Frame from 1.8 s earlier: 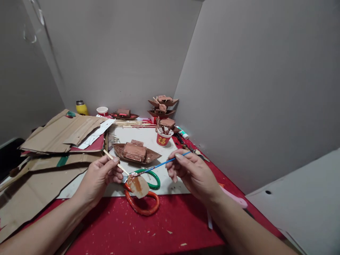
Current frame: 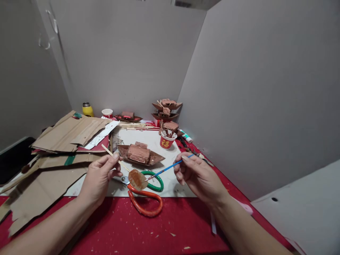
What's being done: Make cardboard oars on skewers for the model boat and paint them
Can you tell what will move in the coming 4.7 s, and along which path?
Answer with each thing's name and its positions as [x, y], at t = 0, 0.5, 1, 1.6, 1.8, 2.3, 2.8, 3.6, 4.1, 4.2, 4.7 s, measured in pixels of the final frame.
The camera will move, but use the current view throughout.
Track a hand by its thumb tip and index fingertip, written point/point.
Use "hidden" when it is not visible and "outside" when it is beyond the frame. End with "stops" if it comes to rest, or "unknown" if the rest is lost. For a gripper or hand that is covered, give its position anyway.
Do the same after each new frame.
cardboard oar on a wooden skewer: [131, 174] [137, 178] [133, 175] [132, 175] [132, 175] [133, 178] [133, 180] stops
thin blue paintbrush: [168, 168] [165, 166] [171, 165] [174, 173] [175, 166] [168, 166] [170, 164] [167, 179] [176, 177] [174, 169] [174, 169]
left hand: [119, 156]/[121, 160] [124, 158]/[120, 162] [121, 155]/[118, 160] [123, 156]/[117, 161] [124, 157]/[118, 160] [125, 157]/[119, 162] stops
right hand: [182, 156]/[176, 160] [179, 160]/[174, 161] [185, 157]/[180, 160] [184, 160]/[182, 165] [186, 159]/[182, 162] [182, 160]/[174, 162] [184, 159]/[177, 160] [177, 171]/[171, 175] [188, 162]/[182, 167] [188, 160]/[181, 164] [187, 158]/[179, 163]

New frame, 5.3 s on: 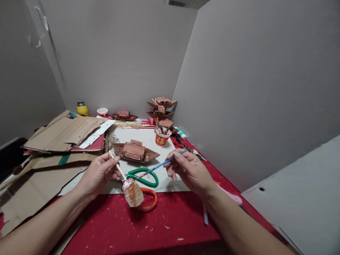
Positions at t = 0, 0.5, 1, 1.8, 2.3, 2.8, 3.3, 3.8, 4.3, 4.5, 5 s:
thin blue paintbrush: [161, 165] [160, 165] [159, 168] [162, 175] [161, 179] [156, 173] [162, 171] [162, 166] [165, 173] stops
right hand: [174, 153]/[168, 159] [173, 156]/[166, 160] [171, 160]/[164, 164] [173, 160]/[168, 167] [170, 163]/[166, 171] [171, 162]/[165, 167] [174, 159]/[169, 165] [175, 155]/[169, 159] [175, 157]/[172, 163] [178, 153]/[174, 161] [177, 155]/[172, 164]

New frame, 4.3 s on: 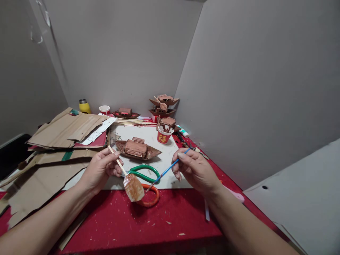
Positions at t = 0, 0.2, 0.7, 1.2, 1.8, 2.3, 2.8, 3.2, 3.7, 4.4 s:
right hand: [178, 154]/[174, 160] [181, 150]/[177, 158] [180, 152]/[174, 161] [179, 157]/[172, 163] [177, 161]/[170, 165] [179, 160]/[172, 166] [181, 153]/[173, 158] [180, 154]/[174, 162] [182, 152]/[174, 159] [176, 157]/[169, 164]

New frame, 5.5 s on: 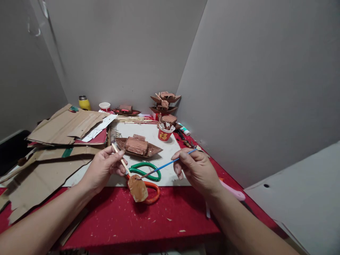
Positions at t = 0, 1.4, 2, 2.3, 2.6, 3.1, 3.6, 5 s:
cardboard oar on a wooden skewer: [132, 178] [131, 175] [132, 174] [132, 173] [132, 174] [122, 187] [130, 187] [136, 218]
thin blue paintbrush: [167, 164] [177, 164] [178, 164] [174, 166] [177, 159] [189, 120] [173, 125] hidden
left hand: [126, 152]/[121, 156] [125, 151]/[120, 155] [125, 151]/[120, 154] [126, 151]/[120, 154] [125, 151]/[119, 155] [127, 154]/[130, 159] [130, 161]/[134, 158] [145, 187]/[141, 198]
right hand: [180, 153]/[173, 160] [189, 146]/[183, 156] [189, 148]/[183, 158] [183, 152]/[179, 160] [190, 145]/[185, 154] [196, 109]/[192, 116] [174, 118]/[173, 116] [141, 172]/[144, 177]

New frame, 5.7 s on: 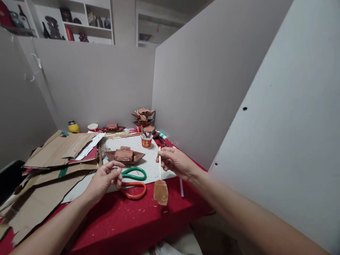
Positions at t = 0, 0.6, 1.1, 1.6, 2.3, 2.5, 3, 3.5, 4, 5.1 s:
cardboard oar on a wooden skewer: [160, 181] [161, 194] [160, 191] [144, 170] [129, 188] [126, 183] [121, 179] [122, 178] [119, 176] [129, 166]
thin blue paintbrush: hidden hidden hidden hidden hidden hidden hidden hidden [150, 135] [162, 126]
left hand: [124, 169]/[124, 167] [129, 166]/[127, 166] [162, 169]/[155, 155] [137, 150]/[134, 152] [131, 164]/[128, 171] [129, 162]/[126, 169] [122, 159]/[120, 163] [122, 161]/[122, 163] [118, 157]/[119, 157] [121, 140]/[121, 146]
right hand: [156, 153]/[160, 157] [155, 160]/[158, 162] [159, 159]/[161, 164] [187, 163]/[185, 163] [160, 143]/[158, 144] [154, 129]/[152, 132] [143, 117]/[144, 119] [145, 125]/[145, 125] [149, 138]/[145, 136] [167, 120]/[166, 125]

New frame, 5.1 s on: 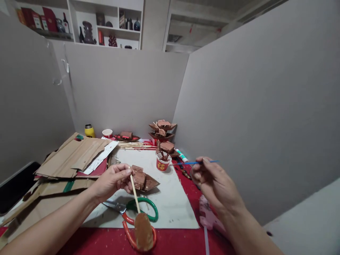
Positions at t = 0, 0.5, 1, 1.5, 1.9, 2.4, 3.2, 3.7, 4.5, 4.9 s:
cardboard oar on a wooden skewer: [139, 212] [148, 210] [151, 210] [153, 208] [151, 208] [150, 205] [148, 198] [147, 188] [154, 187] [156, 195]
thin blue paintbrush: [192, 163] [179, 176] [178, 178] [176, 179] [174, 181] [174, 180] [191, 159] [169, 155] stops
left hand: [133, 171]/[133, 177] [147, 168]/[142, 173] [148, 173]/[142, 177] [148, 171]/[142, 178] [147, 170]/[140, 177] [146, 168]/[139, 175] [141, 165]/[135, 172] [136, 158]/[132, 166] [138, 174]/[143, 164] [146, 196]/[154, 194]
right hand: [202, 158]/[196, 161] [189, 167]/[186, 172] [188, 170]/[185, 174] [186, 171]/[183, 176] [185, 172]/[181, 178] [185, 172]/[181, 178] [198, 158]/[195, 161] [169, 153]/[169, 150] [158, 188]/[159, 199] [160, 192]/[162, 203]

